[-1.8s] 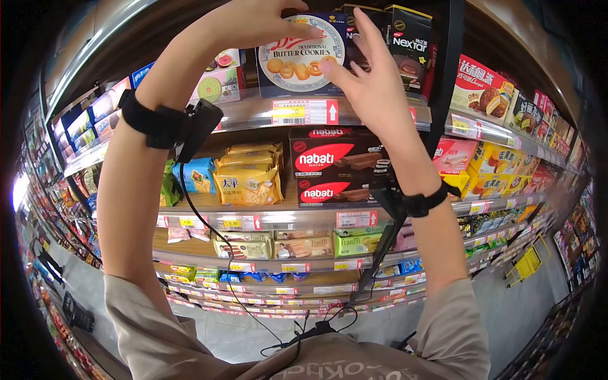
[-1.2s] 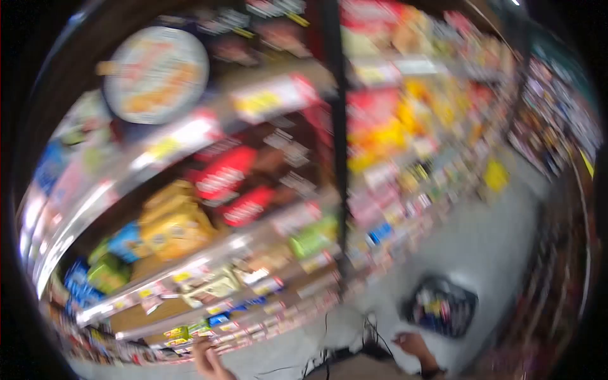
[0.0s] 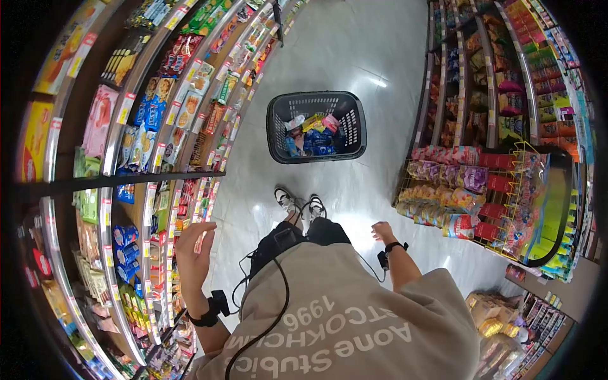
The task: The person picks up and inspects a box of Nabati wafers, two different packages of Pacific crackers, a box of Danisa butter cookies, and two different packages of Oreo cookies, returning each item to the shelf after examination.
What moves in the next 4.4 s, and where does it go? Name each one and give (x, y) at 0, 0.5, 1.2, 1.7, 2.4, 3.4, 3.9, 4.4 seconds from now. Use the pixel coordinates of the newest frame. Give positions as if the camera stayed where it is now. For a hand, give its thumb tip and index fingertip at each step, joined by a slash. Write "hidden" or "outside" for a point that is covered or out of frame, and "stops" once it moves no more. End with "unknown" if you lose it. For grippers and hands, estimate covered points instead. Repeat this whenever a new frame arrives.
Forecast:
blue Chips Ahoy cookie bag: hidden hidden hidden (338, 130) (332, 122) (190, 143) hidden hidden
left hand: (211, 233)/(212, 226) (211, 178)/(212, 172) (250, 156)/(251, 151) (283, 150)/(281, 157) (262, 148)/(263, 146) (192, 164)/(175, 147) unknown
right hand: (371, 226)/(370, 227) (354, 191)/(352, 192) (340, 142)/(342, 145) (339, 138)/(341, 137) (332, 124)/(334, 127) (227, 124)/(221, 136) unknown

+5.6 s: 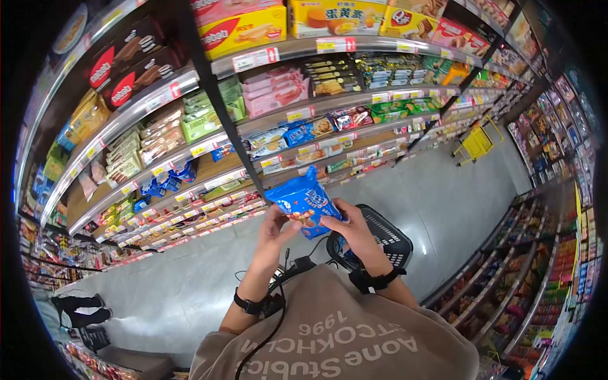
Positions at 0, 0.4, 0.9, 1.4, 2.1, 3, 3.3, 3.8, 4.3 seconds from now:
blue Chips Ahoy cookie bag: (306, 202) (323, 222) (298, 228) (304, 228) (312, 224) (308, 235) (308, 235) (304, 234) (303, 236)
left hand: (300, 226)/(294, 206) (302, 235)/(301, 214) (291, 240)/(287, 226) (274, 235)/(268, 217) (261, 225)/(268, 220) (270, 239)/(279, 226) (279, 237)/(283, 225) (286, 241)/(286, 226) (289, 241)/(287, 225)
right hand: (323, 220)/(321, 207) (344, 226)/(342, 209) (313, 231)/(307, 221) (317, 223)/(312, 217) (326, 233)/(319, 225) (327, 224)/(317, 221) (328, 220)/(317, 220) (323, 222)/(314, 222) (323, 222)/(313, 221)

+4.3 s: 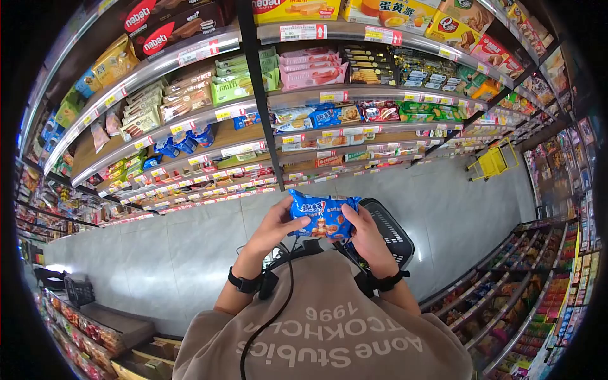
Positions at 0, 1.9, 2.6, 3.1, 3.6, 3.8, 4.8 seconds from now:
blue Chips Ahoy cookie bag: (323, 216) hidden (235, 160) (240, 129) (253, 126) stops

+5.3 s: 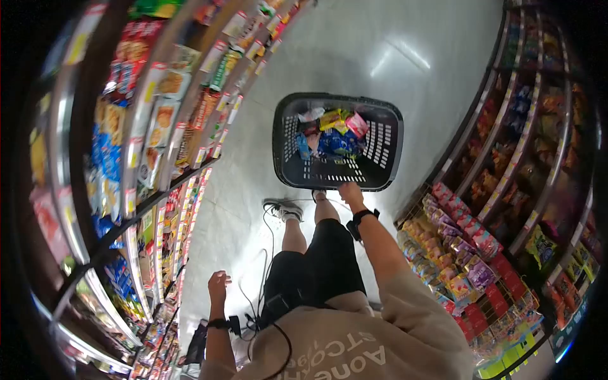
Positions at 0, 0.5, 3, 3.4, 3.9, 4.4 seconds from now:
green Oreo box: hidden (343, 140) (198, 346) outside outside outside
left hand: (224, 276)/(225, 273) (255, 250)/(255, 247) (216, 378)/(199, 376) outside outside outside
right hand: (340, 188)/(341, 188) (337, 149)/(342, 138) (213, 351)/(195, 338) outside outside outside

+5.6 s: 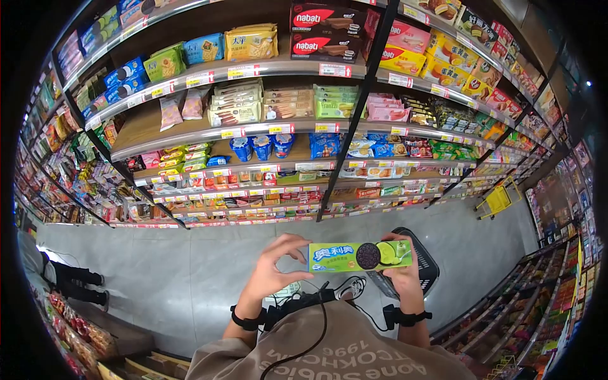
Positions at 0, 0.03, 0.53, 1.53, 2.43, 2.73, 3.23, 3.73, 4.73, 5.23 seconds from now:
green Oreo box: (360, 256) (361, 255) (358, 255) (362, 250) (304, 252) (303, 257) (282, 266) (281, 261) (307, 254) (331, 253)
left hand: (312, 277)/(310, 245) (312, 277)/(312, 245) (309, 279)/(306, 245) (287, 270)/(285, 231) (282, 270)/(255, 215) (282, 273)/(264, 225) (262, 293)/(242, 248) (266, 288)/(250, 253) (288, 279)/(276, 243) (307, 274)/(302, 244)
right hand: (382, 274)/(392, 242) (384, 273)/(393, 241) (383, 270)/(391, 238) (386, 266)/(395, 236) (327, 278)/(341, 231) (330, 274)/(341, 245) (309, 275)/(315, 245) (310, 278)/(312, 237) (332, 272)/(338, 226) (352, 274)/(363, 235)

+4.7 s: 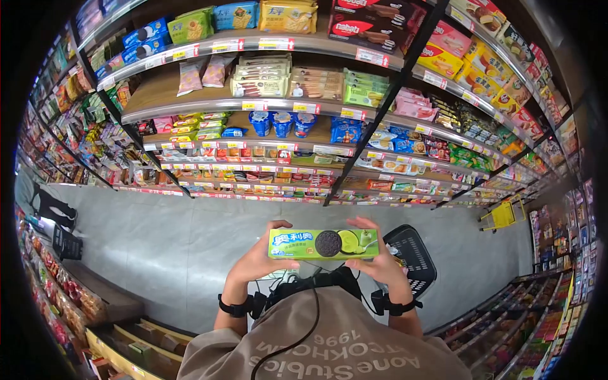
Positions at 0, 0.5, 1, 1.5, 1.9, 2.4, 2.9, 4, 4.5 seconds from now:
green Oreo box: (323, 243) (347, 245) (362, 245) (356, 242) (363, 242) (377, 241) (410, 235) (436, 225) (398, 219)
left hand: (300, 267)/(291, 228) (320, 264)/(317, 232) (335, 259)/(336, 232) (331, 260)/(326, 231) (338, 259)/(333, 231) (356, 261)/(347, 232) (391, 255)/(382, 226) (429, 233)/(415, 191) (372, 230)/(359, 170)
right hand: (346, 265)/(359, 219) (365, 270)/(381, 231) (378, 271)/(395, 237) (375, 266)/(387, 231) (380, 265)/(393, 230) (393, 261)/(402, 227) (425, 255)/(433, 221) (441, 246)/(450, 219) (422, 246)/(428, 199)

